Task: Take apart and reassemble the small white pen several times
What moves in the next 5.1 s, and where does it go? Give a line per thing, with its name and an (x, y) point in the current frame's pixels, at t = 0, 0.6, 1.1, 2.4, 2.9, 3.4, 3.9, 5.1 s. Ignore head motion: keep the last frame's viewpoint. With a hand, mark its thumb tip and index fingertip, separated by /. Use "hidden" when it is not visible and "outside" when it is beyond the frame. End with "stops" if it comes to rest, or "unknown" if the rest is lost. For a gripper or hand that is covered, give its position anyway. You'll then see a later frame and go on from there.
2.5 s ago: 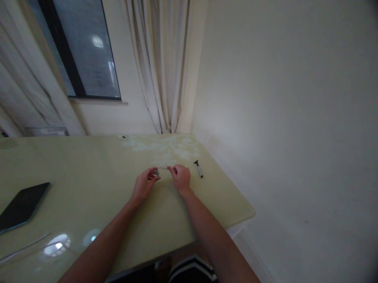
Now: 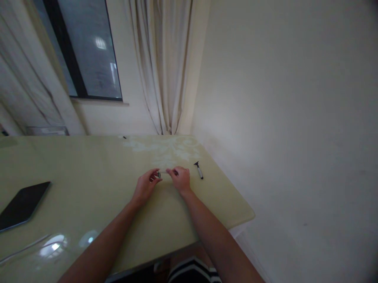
razor blade cartridge: (159, 175) (159, 174) (159, 174) (158, 173) (160, 174) (159, 174) (159, 177) (187, 170)
thin white pen-like brush with dark tip: (168, 171) (169, 169) (167, 173) (169, 170) (167, 173) (167, 171) (197, 154) (207, 171)
left hand: (162, 176)/(160, 170) (162, 176)/(160, 170) (161, 177)/(159, 170) (161, 177)/(159, 170) (162, 177)/(160, 170) (161, 178)/(159, 170) (161, 179)/(160, 172) (189, 172)/(187, 168)
right hand: (168, 166)/(172, 174) (168, 167)/(172, 174) (167, 167)/(171, 175) (168, 166)/(172, 174) (167, 167)/(171, 175) (168, 167)/(172, 174) (197, 156)/(190, 157) (208, 172)/(206, 169)

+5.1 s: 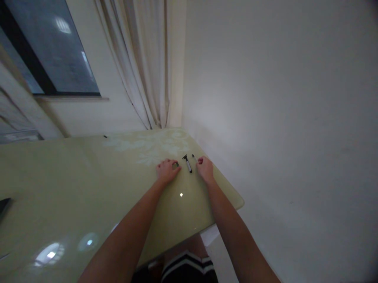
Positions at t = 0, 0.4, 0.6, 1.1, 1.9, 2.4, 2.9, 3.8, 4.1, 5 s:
razor blade cartridge: (177, 164) (177, 164) (178, 165) (178, 164) (113, 177) (111, 178) (109, 177) (106, 177) stops
black and silver razor handle: (188, 164) (188, 164) (188, 164) (188, 164) (183, 162) (128, 171) (128, 175) (121, 176) (120, 176) (118, 177)
thin white pen-like brush with dark tip: (198, 164) (198, 163) (199, 163) (199, 163) (200, 164) (200, 164) (200, 164) (135, 173) (132, 176) (129, 182)
left hand: (179, 166)/(177, 162) (179, 167)/(177, 163) (179, 167)/(177, 163) (181, 167)/(177, 161) (116, 176)/(115, 174) (112, 180)/(112, 176) (111, 177)/(111, 174) (122, 181)/(119, 187) (121, 182)/(117, 189) (119, 183)/(114, 191)
right hand: (199, 164)/(197, 161) (200, 163)/(198, 161) (200, 163)/(198, 161) (192, 159)/(191, 159) (185, 166)/(179, 163) (130, 176)/(127, 172) (168, 159)/(167, 157) (134, 177)/(135, 171) (132, 182)/(132, 176) (128, 180)/(129, 181)

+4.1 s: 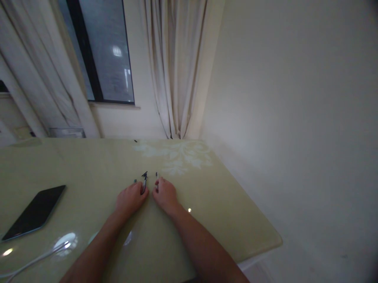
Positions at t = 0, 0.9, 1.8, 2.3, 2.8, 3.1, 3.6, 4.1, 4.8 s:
thin white pen-like brush with dark tip: (158, 184) (155, 189) (155, 188) (153, 190) (152, 192) (152, 194) (157, 193) stops
left hand: (145, 188)/(141, 194) (144, 189)/(138, 195) (144, 188)/(139, 194) (147, 186)/(142, 192) (148, 185)/(143, 191) (148, 185)/(143, 192) (142, 179)/(139, 190) (136, 180)/(136, 190) (131, 179)/(125, 190)
right hand: (155, 189)/(155, 183) (152, 187)/(152, 188) (151, 186)/(152, 187) (152, 187)/(154, 185) (150, 186)/(152, 183) (155, 182)/(156, 181) (164, 178)/(167, 184) (162, 178)/(168, 184) (168, 180)/(179, 185)

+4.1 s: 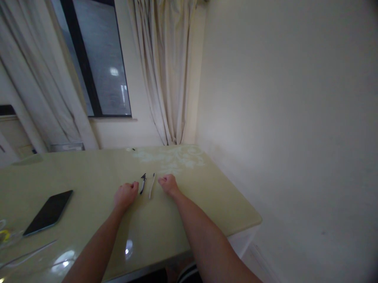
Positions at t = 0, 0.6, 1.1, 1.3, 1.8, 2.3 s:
left hand: (136, 183)/(136, 193) (131, 182)/(126, 191) (149, 174)/(152, 171) (144, 181)/(147, 175) (155, 187)/(149, 188) (144, 186)/(141, 190)
right hand: (159, 180)/(165, 184) (165, 180)/(175, 183) (180, 173)/(186, 181) stops

